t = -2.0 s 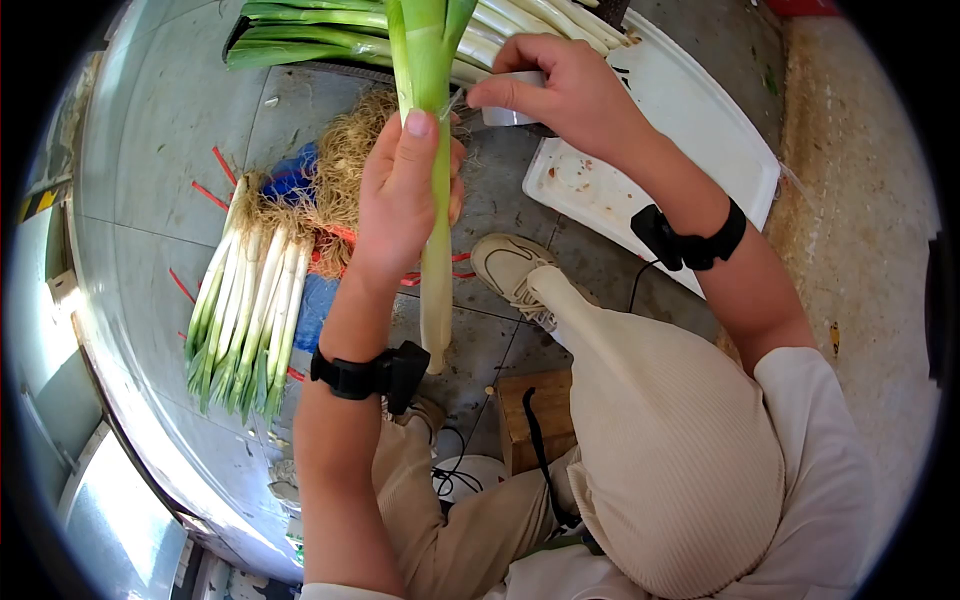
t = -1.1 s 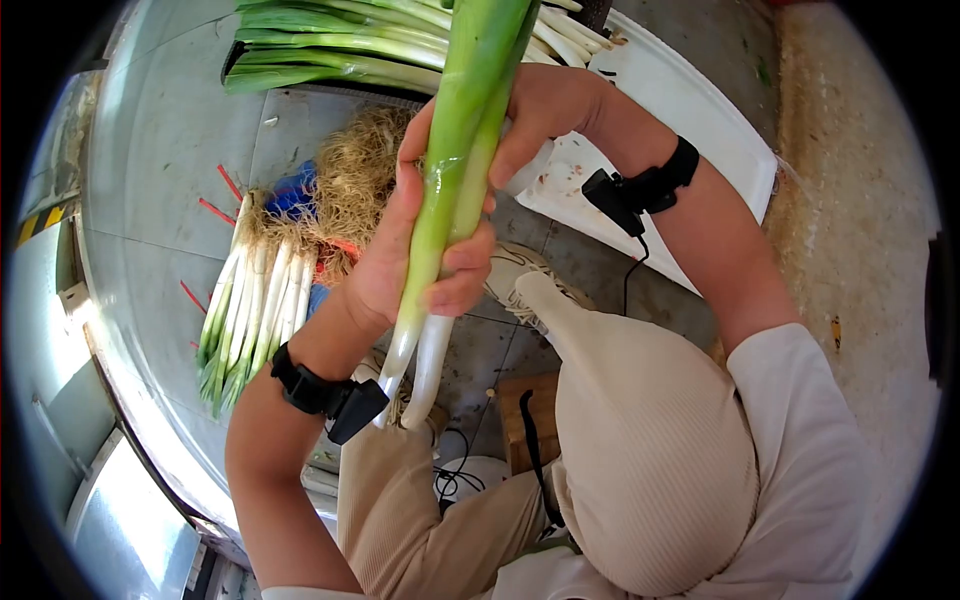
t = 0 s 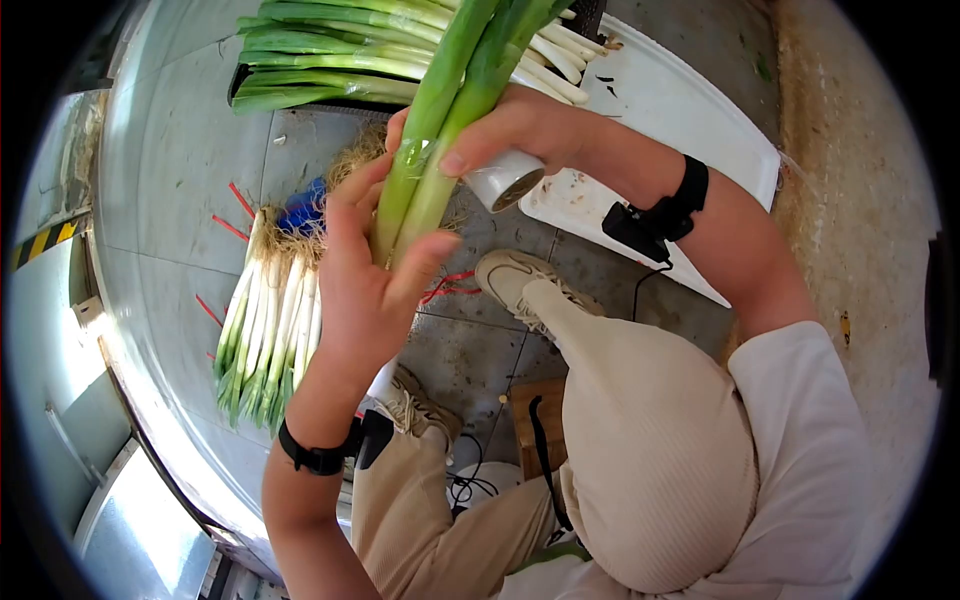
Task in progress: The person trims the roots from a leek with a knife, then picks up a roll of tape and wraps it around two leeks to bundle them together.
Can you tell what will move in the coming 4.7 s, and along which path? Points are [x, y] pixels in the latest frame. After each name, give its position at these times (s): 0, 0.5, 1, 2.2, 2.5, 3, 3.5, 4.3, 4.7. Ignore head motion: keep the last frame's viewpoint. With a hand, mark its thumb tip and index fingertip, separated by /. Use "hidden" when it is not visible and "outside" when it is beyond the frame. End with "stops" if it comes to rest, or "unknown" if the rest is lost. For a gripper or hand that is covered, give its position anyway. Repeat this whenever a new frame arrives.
pair of leeks: [425, 157] [420, 143] [375, 126] [401, 121] [426, 139] [449, 172] [467, 171] [475, 184] [476, 189]
roll of clear tape: [504, 178] [490, 171] [449, 139] [453, 152] [475, 163] [508, 173] [508, 158] [518, 207] [531, 196]
left hand: [447, 232]/[388, 159] [433, 186]/[384, 134] [410, 193]/[377, 141] [406, 193]/[370, 149] [431, 198]/[385, 119] [462, 223]/[428, 160] [487, 257]/[476, 189] [491, 236]/[449, 186] [478, 247]/[448, 195]
right hand: [454, 174]/[392, 148] [428, 147]/[384, 122] [435, 153]/[400, 96] [424, 139]/[410, 120] [452, 144]/[437, 127] [499, 189]/[479, 150] [519, 184]/[489, 136] [504, 180]/[485, 170] [523, 205]/[488, 159]

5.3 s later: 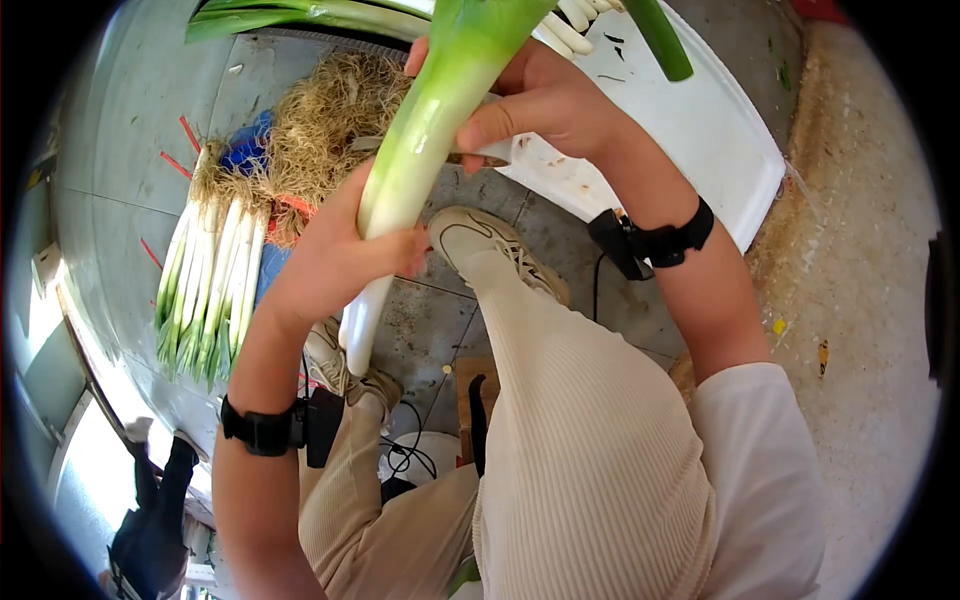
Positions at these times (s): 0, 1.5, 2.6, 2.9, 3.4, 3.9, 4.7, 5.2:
pair of leeks: [427, 117] [430, 109] [416, 108] [425, 101] [425, 89] [421, 118] [412, 100] [398, 97]
roll of clear tape: [483, 144] [489, 125] [479, 107] [480, 127] [476, 129] [470, 140] [455, 143] [460, 130]
left hand: [433, 245]/[441, 194] [402, 139]/[435, 151] [377, 143]/[423, 122] [397, 153]/[423, 140] [403, 164]/[377, 126] [377, 193]/[436, 204] [389, 176]/[360, 129] [348, 184]/[406, 189]
right hand: [453, 137]/[408, 75] [457, 117]/[415, 69] [441, 93]/[386, 33] [459, 98]/[414, 60] [453, 108]/[434, 66] [443, 160]/[379, 88] [441, 130]/[414, 72] [425, 151]/[371, 91]

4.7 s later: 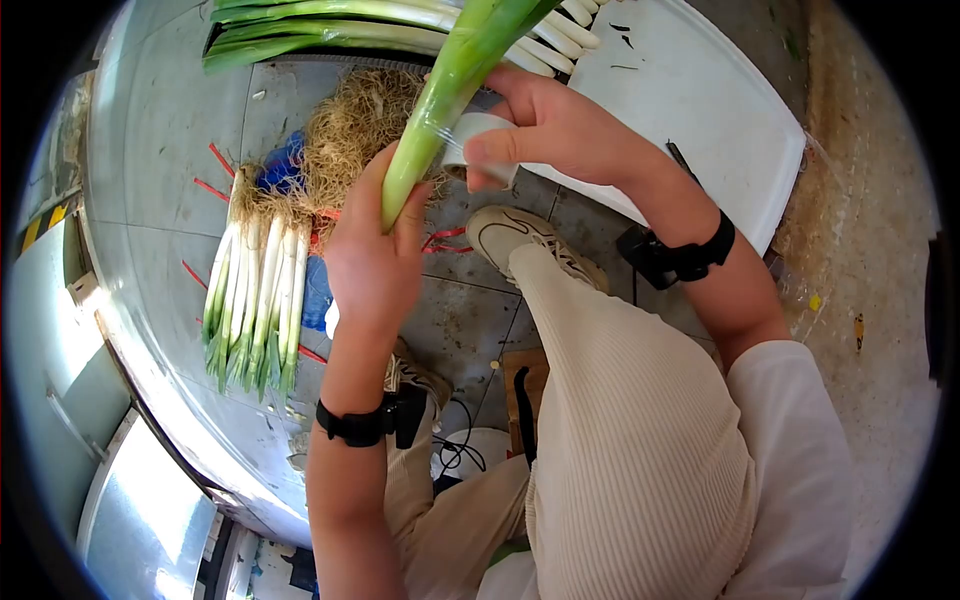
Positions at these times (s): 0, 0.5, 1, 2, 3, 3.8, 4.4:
pair of leeks: [437, 112] [423, 113] [427, 97] [396, 107] [401, 105] [348, 111] [350, 111]
roll of clear tape: [480, 150] [483, 138] [474, 142] [461, 117] [463, 115] [427, 144] [421, 163]
left hand: [424, 184]/[391, 144] [387, 195]/[441, 196] [418, 173]/[381, 110] [379, 188]/[447, 188] [408, 211]/[402, 168] [388, 115]/[316, 84] [348, 117]/[352, 93]
right hand: [466, 140]/[434, 88] [454, 161]/[398, 110] [435, 106]/[416, 72] [425, 137]/[366, 79] [443, 131]/[400, 63] [384, 133]/[350, 105] [397, 173]/[379, 143]

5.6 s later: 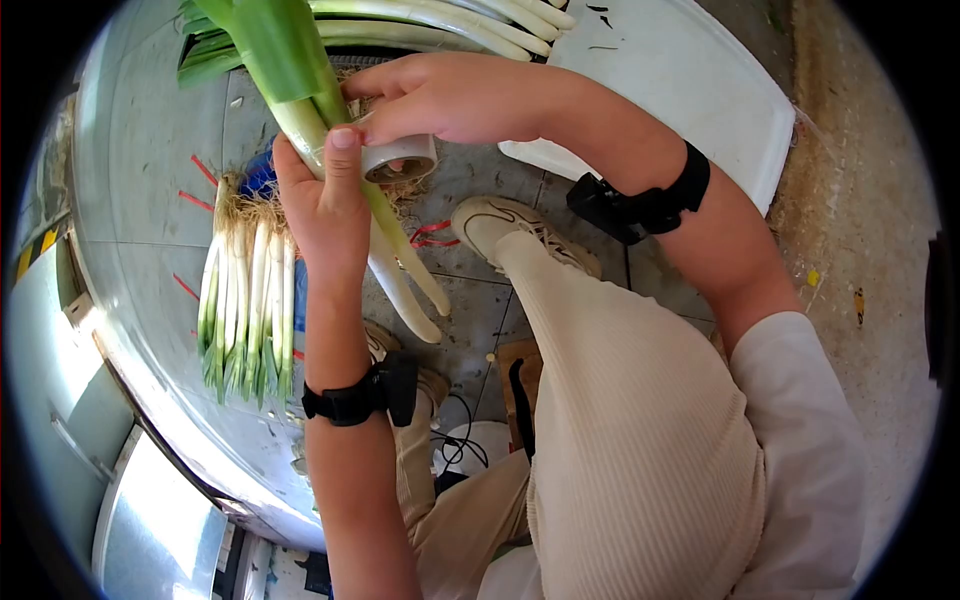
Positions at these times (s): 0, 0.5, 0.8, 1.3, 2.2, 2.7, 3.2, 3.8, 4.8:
pair of leeks: [318, 127] [311, 135] [274, 133] [202, 241] [337, 199] [364, 200] [350, 209] [299, 251] [274, 259]
roll of clear tape: [398, 156] [379, 128] [350, 134] [412, 280] [414, 186] [441, 191] [427, 204] [368, 222] [307, 269]
left hand: [323, 121]/[328, 107] [350, 102]/[354, 125] [315, 96]/[285, 121] [147, 221]/[178, 215] [271, 238]/[303, 216] [374, 194]/[323, 157] [383, 222]/[368, 193] [327, 249]/[300, 206] [289, 268]/[275, 236]
right hand: [349, 131]/[336, 116] [356, 117]/[338, 41] [332, 139]/[321, 56] [334, 267]/[349, 262] [373, 172]/[361, 147] [405, 177]/[383, 150] [412, 188]/[369, 153] [387, 241]/[352, 196] [317, 272]/[286, 252]

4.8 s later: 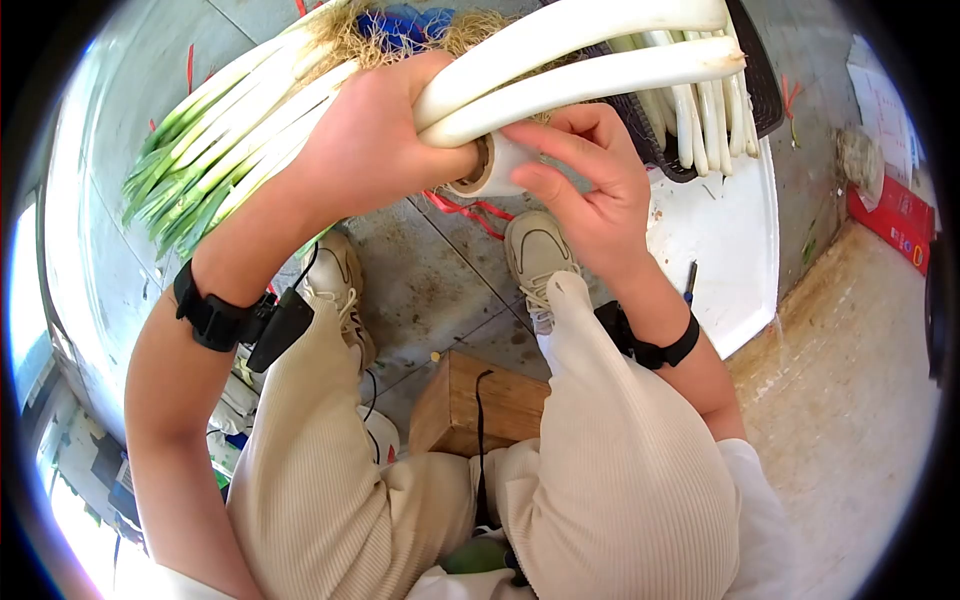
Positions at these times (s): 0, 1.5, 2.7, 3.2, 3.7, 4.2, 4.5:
pair of leeks: [442, 112] [443, 94] [483, 56] [630, 67] [667, 144] [657, 141] [670, 140]
roll of clear tape: [489, 162] [497, 127] [558, 118] [738, 159] [762, 177] stops
left hand: [459, 139]/[465, 94] [462, 115]/[446, 76] [524, 90]/[529, 19] [695, 148]/[656, 56] [706, 198]/[677, 93] [683, 183]/[655, 122] [716, 176]/[682, 140]
right hand: [509, 178]/[510, 128] [510, 210]/[532, 196] [514, 146]/[564, 101] [693, 193]/[720, 156] [759, 182]/[745, 172] [754, 162]/[747, 185] [742, 174]/[753, 200]

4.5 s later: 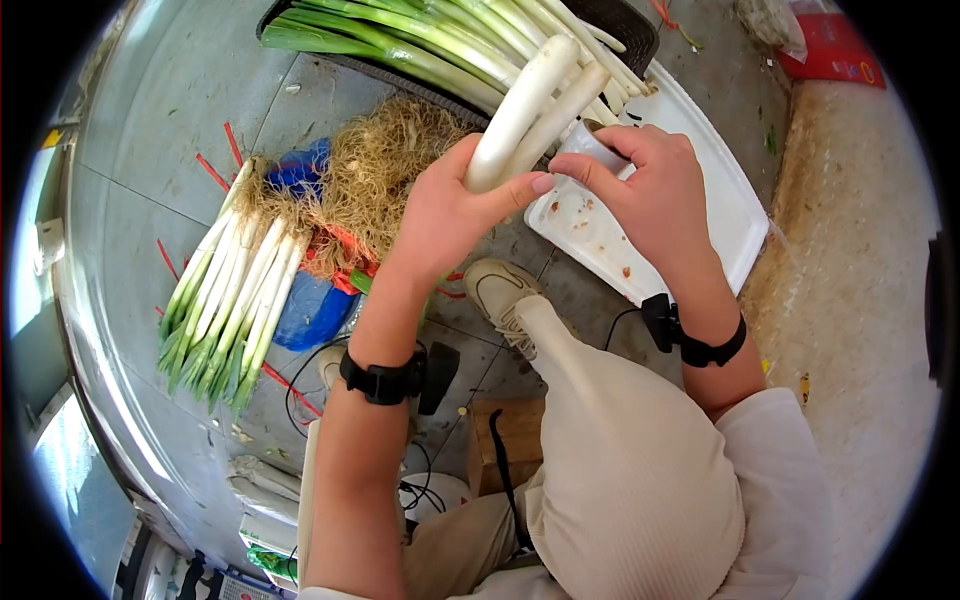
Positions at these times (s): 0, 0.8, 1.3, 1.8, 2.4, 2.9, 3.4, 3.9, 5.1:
pair of leeks: [492, 172] [474, 179] [457, 182] [456, 195] [456, 198] [456, 194] [478, 218] [477, 225] [485, 222]
roll of clear tape: [591, 150] [560, 167] [554, 177] [530, 172] [532, 168] [543, 153] hidden hidden hidden
left hand: [541, 177]/[513, 158] [514, 159]/[505, 151] [518, 178]/[495, 150] [504, 172]/[500, 150] [472, 138]/[498, 147] [447, 122]/[476, 143] [495, 152]/[527, 157] [479, 178]/[507, 174] [507, 234]/[488, 170]
right hand: [556, 163]/[599, 168] [530, 204]/[571, 175] [525, 211]/[561, 182] [494, 202]/[541, 189] [502, 198]/[550, 186] [509, 173]/[552, 146] [536, 231]/[464, 161] [521, 244]/[459, 180] [516, 225]/[487, 166]

